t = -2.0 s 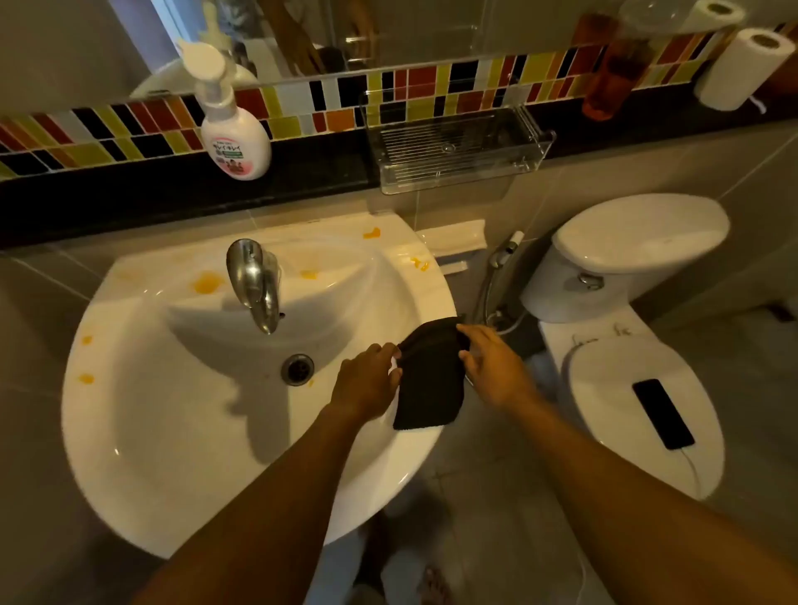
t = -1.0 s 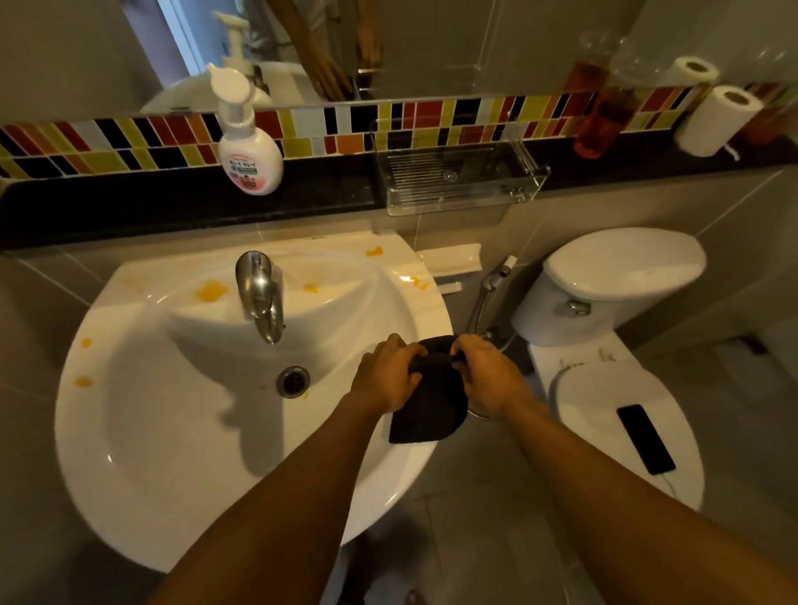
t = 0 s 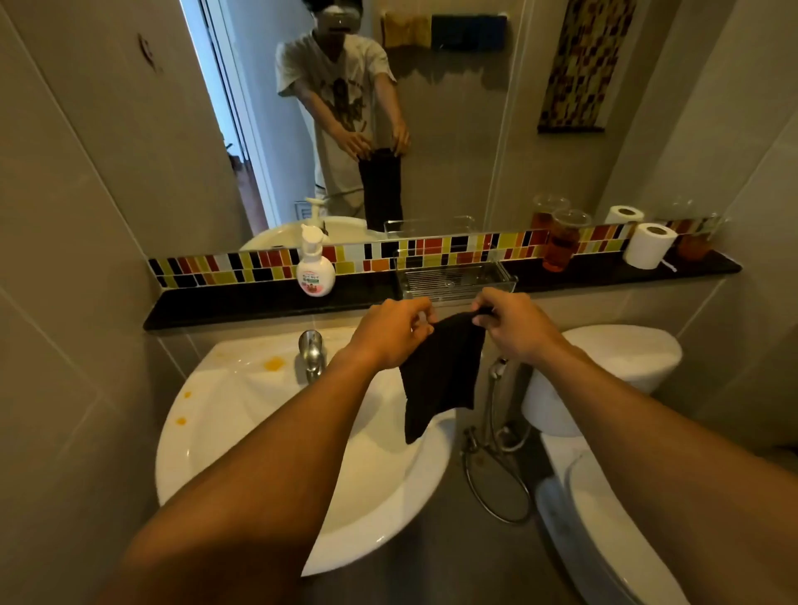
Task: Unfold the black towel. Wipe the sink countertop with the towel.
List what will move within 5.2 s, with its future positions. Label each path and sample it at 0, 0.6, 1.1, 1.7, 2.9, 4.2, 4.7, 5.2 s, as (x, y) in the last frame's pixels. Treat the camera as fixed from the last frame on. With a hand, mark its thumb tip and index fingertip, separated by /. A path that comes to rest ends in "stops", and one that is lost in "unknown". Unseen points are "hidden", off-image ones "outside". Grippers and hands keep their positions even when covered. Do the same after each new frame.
black towel: (440, 369) (482, 364) (496, 353) (489, 381) (422, 421) (415, 425) (410, 382) (415, 392)
left hand: (431, 325)/(435, 318) (465, 315)/(465, 314) (479, 351)/(476, 337) (432, 376)/(432, 377) (387, 378)/(383, 378) (329, 344)/(320, 333) stops
right hand: (477, 319)/(470, 314) (510, 285)/(493, 278) (513, 254)/(509, 255) (559, 289)/(552, 286) (505, 362)/(503, 362) (415, 377)/(427, 355) (389, 348)/(386, 329) (407, 359)/(411, 340)

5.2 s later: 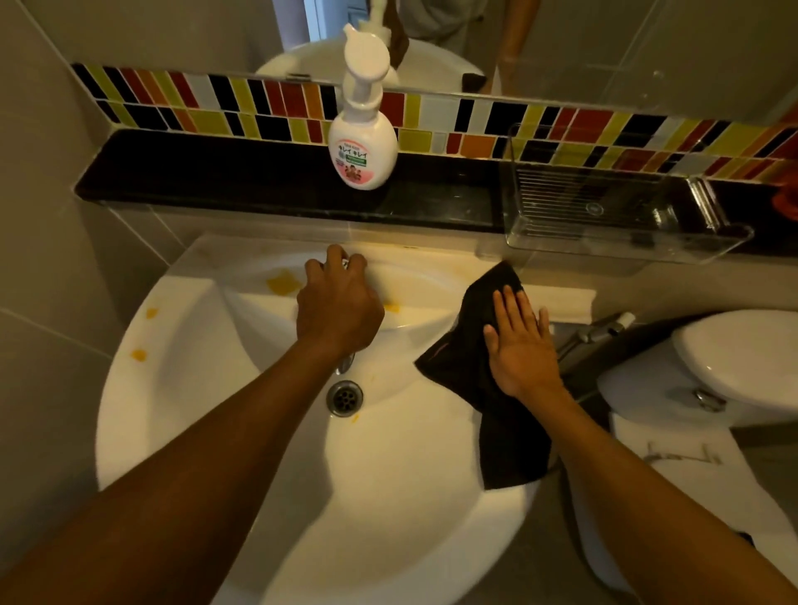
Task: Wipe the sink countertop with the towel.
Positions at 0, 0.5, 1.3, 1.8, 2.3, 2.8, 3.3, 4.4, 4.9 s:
black towel: (489, 377) (482, 343) (486, 335) (485, 338) (449, 308) (435, 313) (435, 317) (452, 307) (478, 310)
right hand: (488, 324)/(500, 292) (447, 295)/(442, 261) (441, 294)/(432, 261) (437, 314)/(422, 287) (393, 324)/(384, 292) (394, 331)/(380, 305) (406, 313)/(401, 285) (455, 316)/(448, 281) (456, 310)/(452, 279)

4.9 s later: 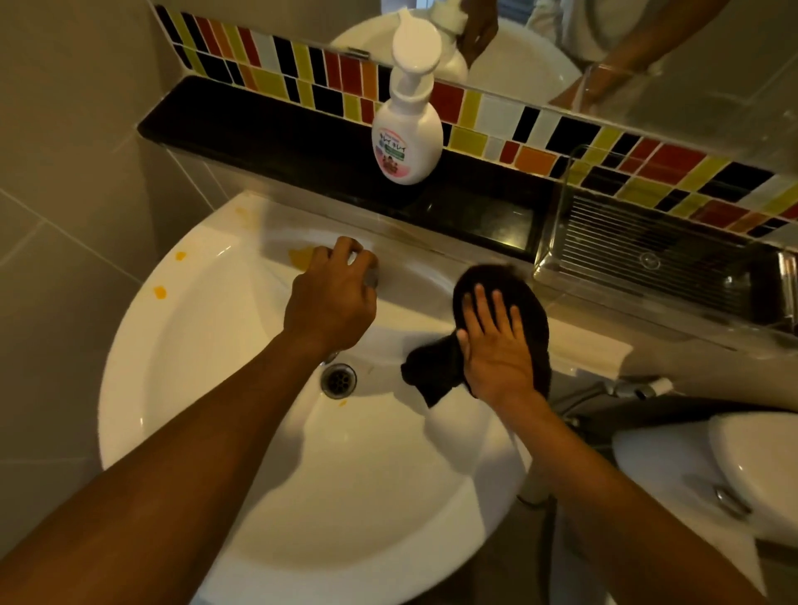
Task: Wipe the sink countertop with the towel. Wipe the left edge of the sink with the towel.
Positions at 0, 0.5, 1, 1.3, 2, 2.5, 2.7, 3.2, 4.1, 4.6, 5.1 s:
black towel: (486, 337) (445, 308) (475, 338) (490, 371) (501, 424) (500, 435) (496, 427) (349, 416) (153, 371) (134, 339) (162, 317)
left hand: (368, 282)/(370, 260) (369, 277)/(371, 264) (367, 279)/(369, 263) (371, 284)/(369, 259) (463, 410)/(456, 391) (451, 406)/(461, 391) (453, 396)/(456, 374) (259, 414)/(260, 397) (36, 337)/(55, 320) (33, 299)/(12, 319) (119, 374)/(58, 348)
right hand: (463, 331)/(470, 297) (390, 300)/(390, 269) (466, 353)/(475, 314) (474, 403)/(486, 362) (514, 372)/(516, 333) (506, 387)/(505, 377) (521, 350)/(517, 347) (450, 304)/(443, 303) (261, 278)/(253, 278) (207, 241)/(208, 233) (104, 340)/(106, 307)

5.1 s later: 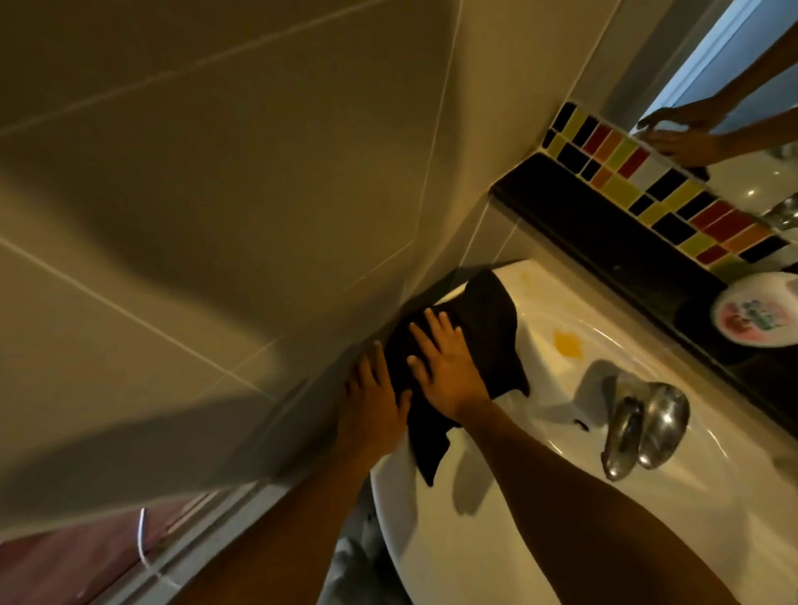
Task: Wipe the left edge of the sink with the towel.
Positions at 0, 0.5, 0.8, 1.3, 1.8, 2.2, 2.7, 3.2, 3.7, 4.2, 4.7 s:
black towel: (459, 355) (482, 323) (471, 327) (466, 332) (476, 323) (528, 317) (544, 323) (556, 362) (558, 367) (554, 365) (560, 369)
left hand: (410, 387)/(373, 343) (428, 377)/(385, 340) (412, 367)/(387, 339) (419, 364)/(386, 341) (425, 369)/(387, 349) (469, 342)/(441, 300) (473, 328)/(450, 297) (473, 330)/(452, 290) stops
right hand: (412, 354)/(412, 322) (448, 291)/(462, 268) (417, 344)/(409, 313) (413, 354)/(407, 320) (425, 337)/(423, 304) (527, 307)/(553, 286) (514, 307)/(528, 280) (542, 367)/(582, 358) (542, 368)/(584, 362) (552, 360)/(586, 352) (543, 347)/(587, 351)

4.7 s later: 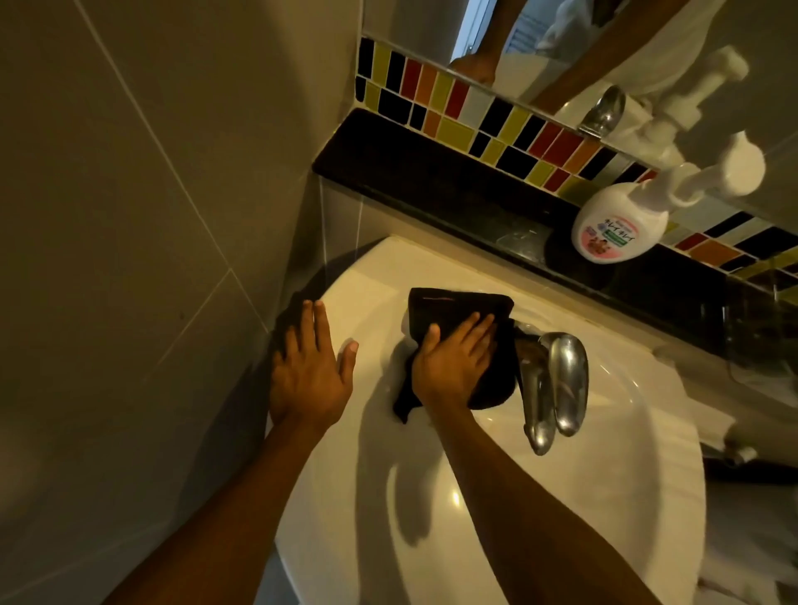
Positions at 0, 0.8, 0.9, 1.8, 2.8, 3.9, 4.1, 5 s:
black towel: (459, 344) (410, 300) (397, 297) (440, 335) (452, 356) (449, 353) stops
right hand: (435, 328)/(478, 314) (362, 284)/(368, 247) (349, 278)/(341, 251) (440, 347)/(476, 324) (434, 367)/(466, 333) (420, 355)/(447, 319) (417, 338)/(443, 306) (449, 350)/(463, 316)

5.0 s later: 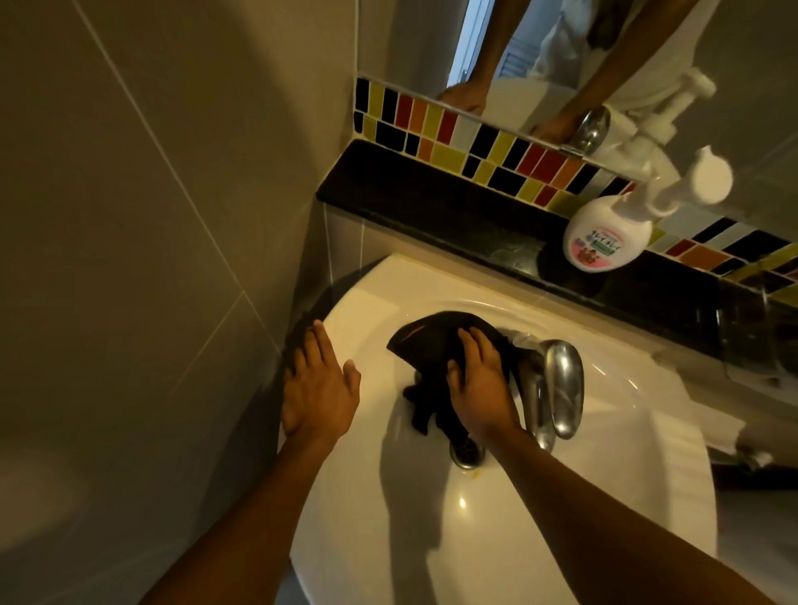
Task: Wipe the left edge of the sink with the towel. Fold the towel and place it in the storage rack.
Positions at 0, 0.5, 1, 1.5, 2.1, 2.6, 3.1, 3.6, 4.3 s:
black towel: (446, 364) (448, 373) (460, 397) (452, 436) outside outside outside outside outside
left hand: (352, 361)/(313, 323) (396, 383)/(397, 343) (423, 361)/(421, 350) (419, 384)/(415, 384) (591, 546)/(576, 550) (756, 603)/outside outside outside outside
right hand: (451, 361)/(463, 327) (469, 367)/(491, 323) (479, 367)/(477, 358) (497, 436)/(492, 410) (780, 576)/(755, 533) outside outside outside outside

